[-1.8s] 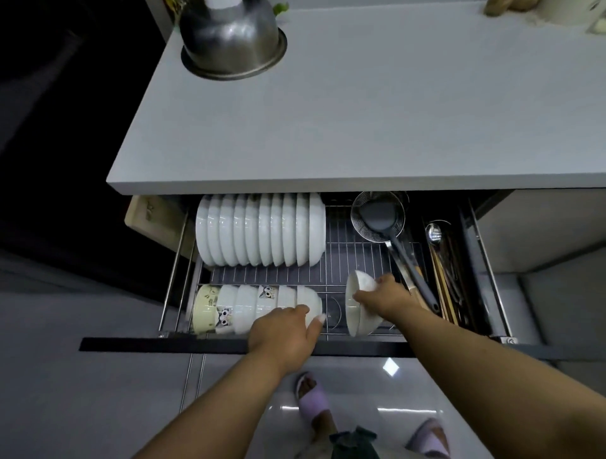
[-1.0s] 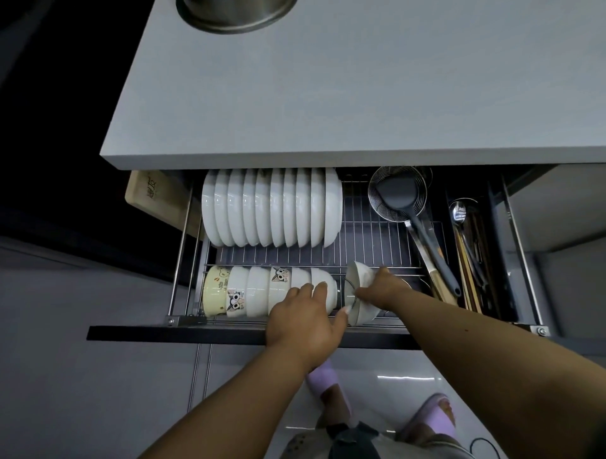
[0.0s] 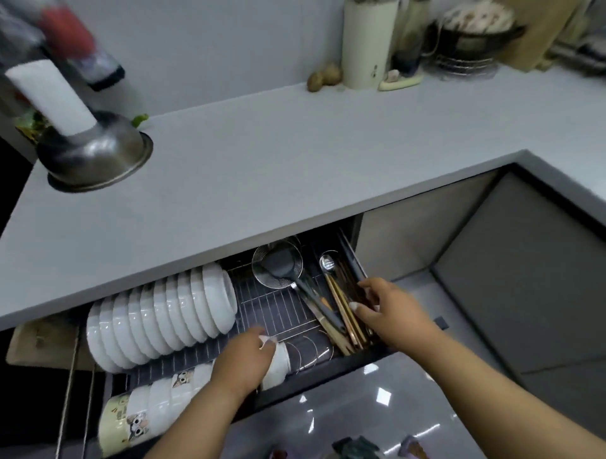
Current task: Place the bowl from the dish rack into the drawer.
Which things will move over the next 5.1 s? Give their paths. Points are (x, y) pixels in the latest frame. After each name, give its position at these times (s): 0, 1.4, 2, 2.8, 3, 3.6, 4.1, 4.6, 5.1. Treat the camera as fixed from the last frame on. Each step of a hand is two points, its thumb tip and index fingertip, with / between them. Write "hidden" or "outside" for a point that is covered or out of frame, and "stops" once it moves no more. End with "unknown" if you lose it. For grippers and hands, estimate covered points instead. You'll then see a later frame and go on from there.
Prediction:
white ceramic bowl: hidden outside outside outside outside outside outside outside (458, 239)
left hand: (275, 335)/(269, 328) outside outside outside outside outside outside outside/(605, 210) (400, 241)/(408, 248)
right hand: (349, 301)/(357, 279) outside outside outside outside outside outside outside (484, 240)/(467, 243)

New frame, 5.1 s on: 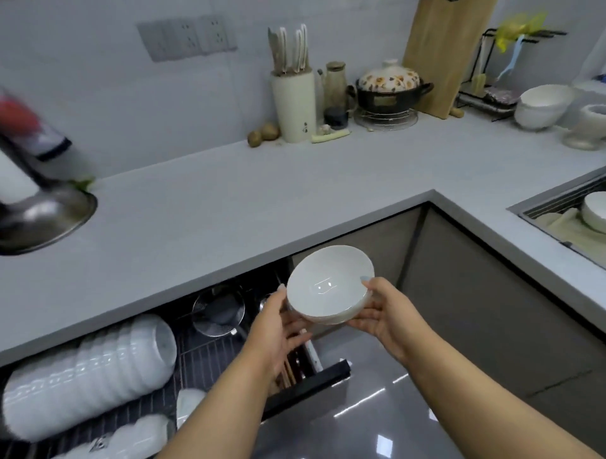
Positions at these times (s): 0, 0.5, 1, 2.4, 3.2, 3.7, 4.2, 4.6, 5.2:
white ceramic bowl: (330, 284) (220, 349) (219, 390) (208, 405) (212, 398) stops
left hand: (288, 286)/(303, 292) (145, 395)/(136, 384) (144, 417)/(132, 393) (147, 419)/(141, 402) (268, 339)/(268, 340) (451, 299)/(438, 287) (541, 278)/(522, 250) (565, 234)/(551, 209) (573, 213)/(572, 186)
right hand: (361, 283)/(352, 285) (225, 341)/(237, 345) (202, 386)/(234, 365) (197, 388)/(213, 375) (358, 320)/(366, 306) (552, 307)/(556, 301) outside outside outside

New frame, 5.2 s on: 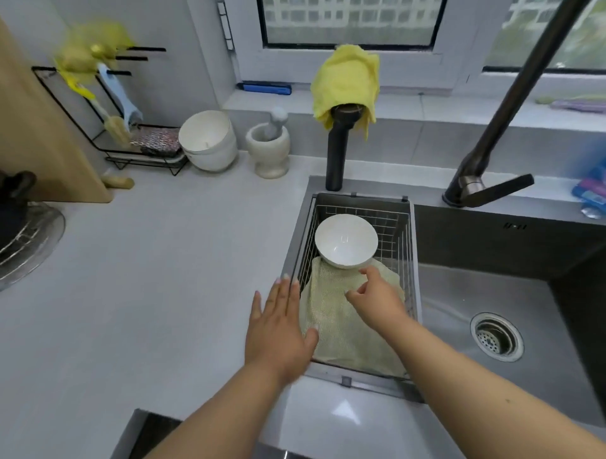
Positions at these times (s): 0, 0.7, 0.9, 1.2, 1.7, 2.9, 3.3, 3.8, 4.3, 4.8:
white ceramic bowl: (346, 240) (351, 242) (358, 245) (356, 266) (340, 361) hidden hidden hidden hidden hidden
left hand: (316, 317)/(291, 274) (314, 320)/(295, 274) (314, 318)/(294, 275) (302, 303)/(290, 276) (308, 379)/(314, 364) unknown
right hand: (347, 289)/(359, 269) (355, 264)/(358, 265) (358, 270)/(367, 272) (356, 303)/(377, 305) (374, 451)/(397, 444) unknown

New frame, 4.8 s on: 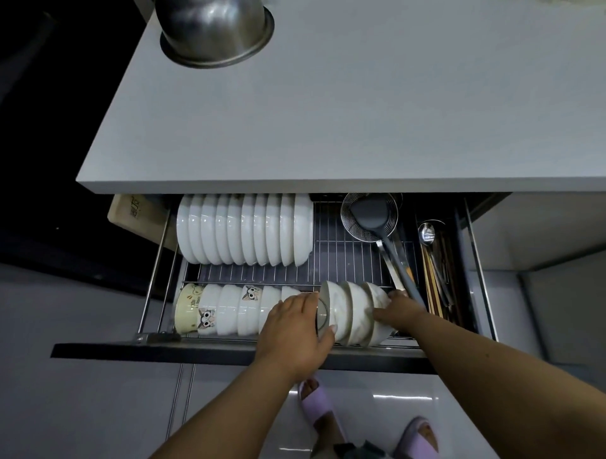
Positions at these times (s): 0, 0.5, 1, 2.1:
white ceramic bowl: (378, 313) (382, 312) (377, 293) (377, 293)
pull-out drawer with wire rack: (314, 276) (314, 276) (312, 257) (317, 221)
left hand: (332, 321)/(316, 286) (331, 312)/(317, 280) (330, 289)/(317, 261) (336, 252)/(319, 179)
right hand: (367, 309)/(388, 296) (376, 296)/(391, 282) (393, 284)/(404, 282) (393, 201)/(409, 182)

